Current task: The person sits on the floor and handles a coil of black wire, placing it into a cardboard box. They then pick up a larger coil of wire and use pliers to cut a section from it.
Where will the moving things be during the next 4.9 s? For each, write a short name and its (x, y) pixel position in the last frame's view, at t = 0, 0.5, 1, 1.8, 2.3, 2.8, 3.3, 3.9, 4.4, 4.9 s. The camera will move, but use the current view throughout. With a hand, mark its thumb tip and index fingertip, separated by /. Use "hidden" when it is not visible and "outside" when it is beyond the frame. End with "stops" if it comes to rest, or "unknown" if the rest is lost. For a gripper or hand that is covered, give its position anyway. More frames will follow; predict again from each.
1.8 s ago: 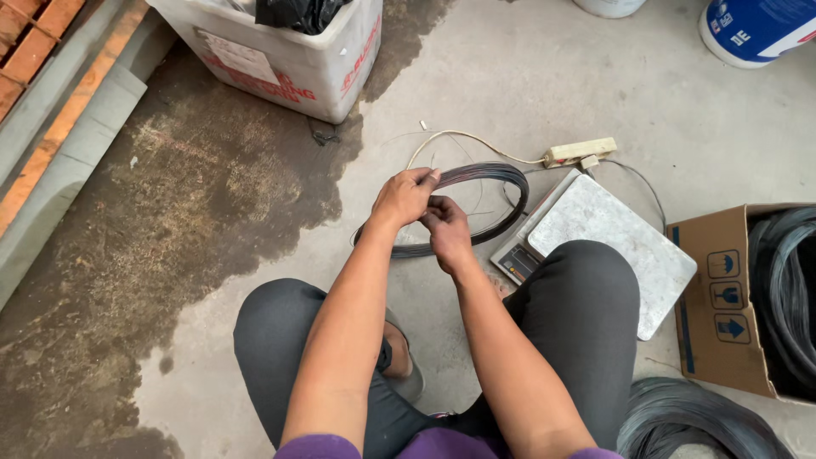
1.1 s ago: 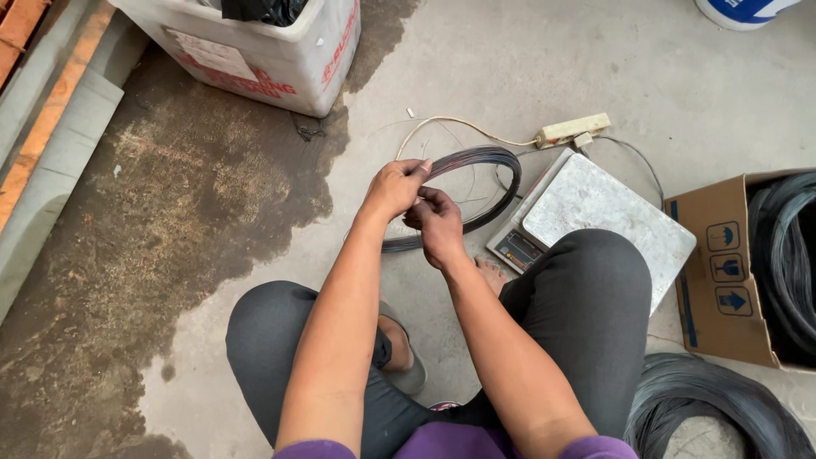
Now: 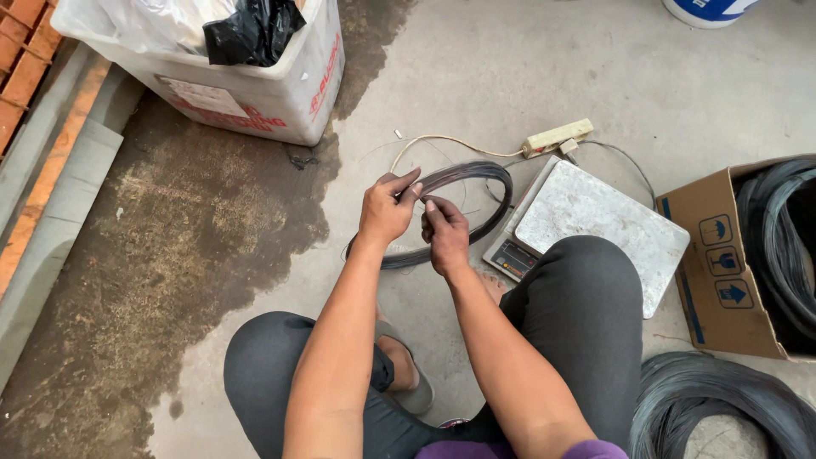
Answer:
small coil of black wire: (430, 214) (440, 215) (438, 217) (434, 226) (422, 234) stops
left hand: (417, 185)/(417, 170) (436, 195)/(431, 188) (433, 202)/(425, 195) (434, 213)/(429, 209) (420, 203)/(420, 212) (420, 201)/(418, 203) (431, 214)/(430, 209) (419, 208)/(422, 207) (429, 206)/(430, 207) (421, 209)/(423, 209)
right hand: (429, 203)/(424, 200) (434, 200)/(435, 198) (435, 208)/(429, 204) (432, 189)/(427, 194) (427, 219)/(425, 221) (434, 214)/(428, 212) (428, 217)/(423, 187) (429, 217)/(428, 204) (438, 213)/(436, 187) (436, 203)/(435, 196)

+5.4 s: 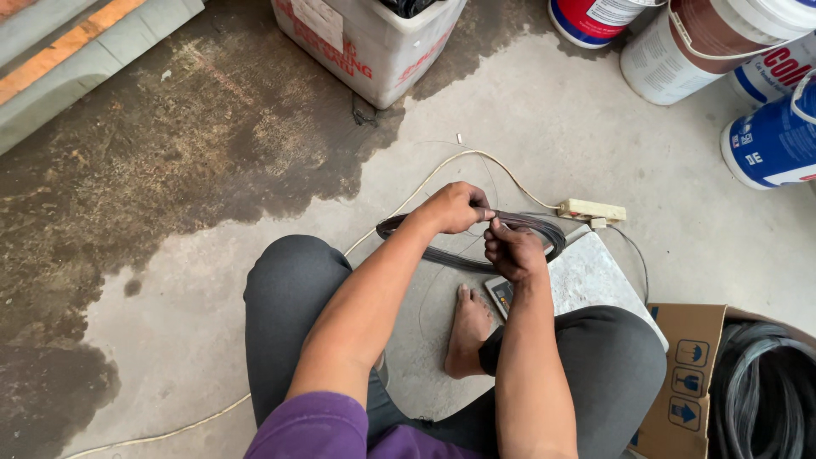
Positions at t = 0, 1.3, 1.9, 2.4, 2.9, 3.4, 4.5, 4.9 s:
right hand: (489, 219)/(492, 227) (488, 221)/(495, 221) (510, 207)/(512, 201) (495, 218)/(503, 212) (495, 216)/(501, 212) (516, 205)/(510, 200) (522, 201)/(506, 194) (519, 204)/(514, 208)

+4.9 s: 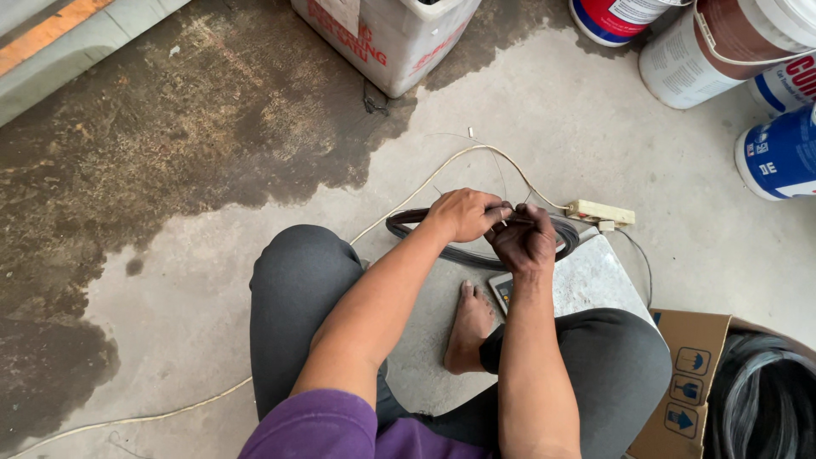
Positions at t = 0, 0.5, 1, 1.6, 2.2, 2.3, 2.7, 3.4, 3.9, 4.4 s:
small coil of black wire: (482, 237) (481, 238) (484, 238) (484, 234) (491, 222) (489, 221) (503, 209) (489, 205) (481, 216) (482, 237)
left hand: (509, 210)/(499, 220) (502, 206)/(491, 219) (507, 209)/(501, 219) (505, 206)/(501, 210) (477, 188)/(461, 203) (463, 184)/(452, 202) (510, 210)/(506, 179) (446, 181)/(430, 174) (483, 223)/(487, 175) (492, 207)/(489, 200)
right hand: (532, 206)/(526, 209) (500, 214)/(505, 207) (503, 222)/(511, 203) (521, 201)/(510, 200) (545, 211)/(535, 210) (527, 205)/(528, 209) (443, 209)/(449, 202) (544, 221)/(584, 245) (515, 220)/(527, 207) (504, 228)/(521, 218)

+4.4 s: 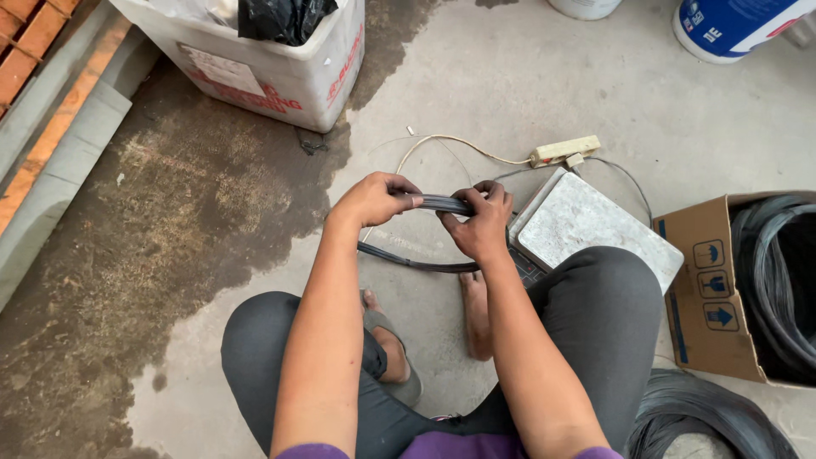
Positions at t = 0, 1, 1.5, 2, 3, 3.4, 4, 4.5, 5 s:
small coil of black wire: (427, 232) (419, 236) (427, 244) (424, 229) (415, 224) (417, 220) stops
left hand: (418, 204)/(418, 196) (388, 224)/(387, 202) (395, 208)/(398, 201) (366, 240)/(373, 220) (379, 184)/(382, 183) (380, 152)/(383, 152) (441, 212)/(443, 185) (428, 205)/(429, 185) (434, 202)/(454, 176)
right hand: (446, 214)/(457, 198) (453, 201)/(453, 199) (473, 240)/(469, 231) (476, 214)/(470, 207) (468, 222)/(459, 211) (441, 216)/(439, 198) (449, 185)/(439, 180) (440, 188)/(438, 180) (456, 189)/(453, 177)

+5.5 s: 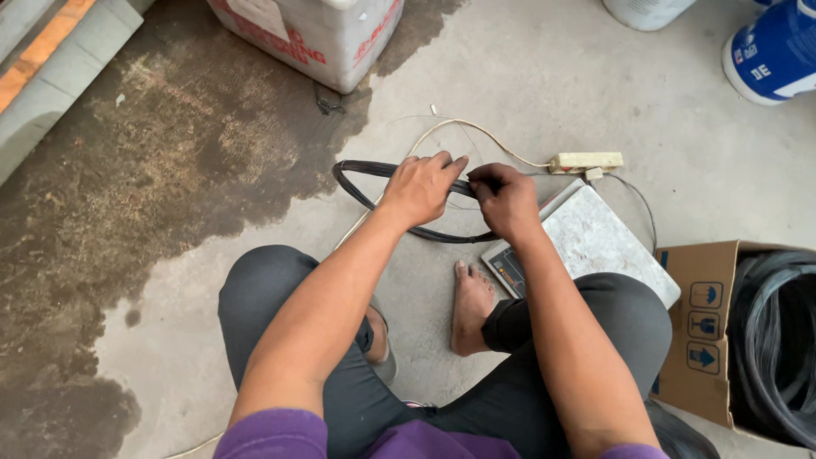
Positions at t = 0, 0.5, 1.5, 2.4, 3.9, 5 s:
left hand: (444, 182)/(463, 164) (442, 185)/(455, 155) (422, 191)/(450, 184) (453, 174)/(448, 182) (447, 204)/(456, 189) (464, 187)/(458, 190)
right hand: (475, 184)/(469, 175) (451, 194)/(459, 167) (452, 199)/(453, 184) (443, 198)/(460, 171) (457, 205)/(460, 187) (463, 200)/(465, 186)

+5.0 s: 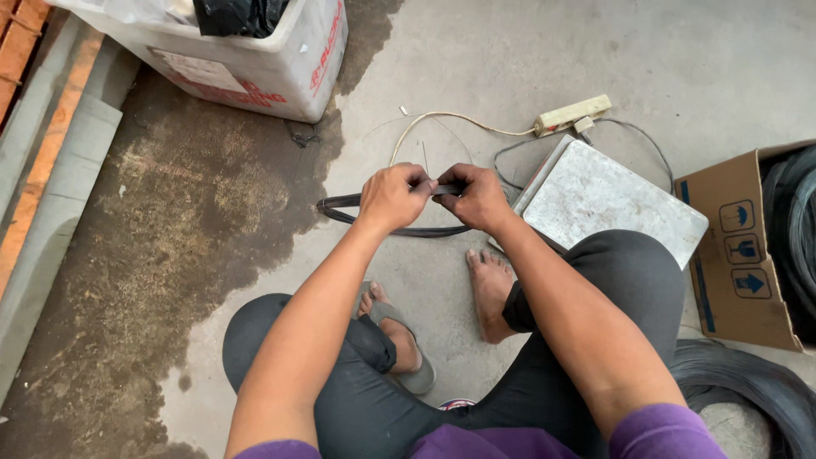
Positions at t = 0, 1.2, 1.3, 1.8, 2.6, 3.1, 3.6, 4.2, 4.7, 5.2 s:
small coil of black wire: (408, 210) (401, 216) (400, 215) (407, 213) (414, 211) (408, 212) (398, 203) (392, 128) (405, 123) (463, 111)
left hand: (433, 186)/(430, 191) (424, 196)/(420, 181) (422, 196)/(421, 180) (436, 204)/(432, 175) (430, 196)/(430, 184) (420, 204)/(419, 190) (347, 200)/(341, 183) (303, 164)/(288, 165) (296, 127)/(288, 137) (358, 100)/(340, 119)
right hand: (441, 197)/(439, 183) (418, 206)/(420, 181) (414, 204)/(420, 186) (430, 193)/(443, 193) (438, 198)/(441, 189) (432, 209)/(434, 195) (454, 192)/(462, 179) (487, 123)/(500, 134) (503, 133)/(514, 136) (562, 123)/(581, 129)

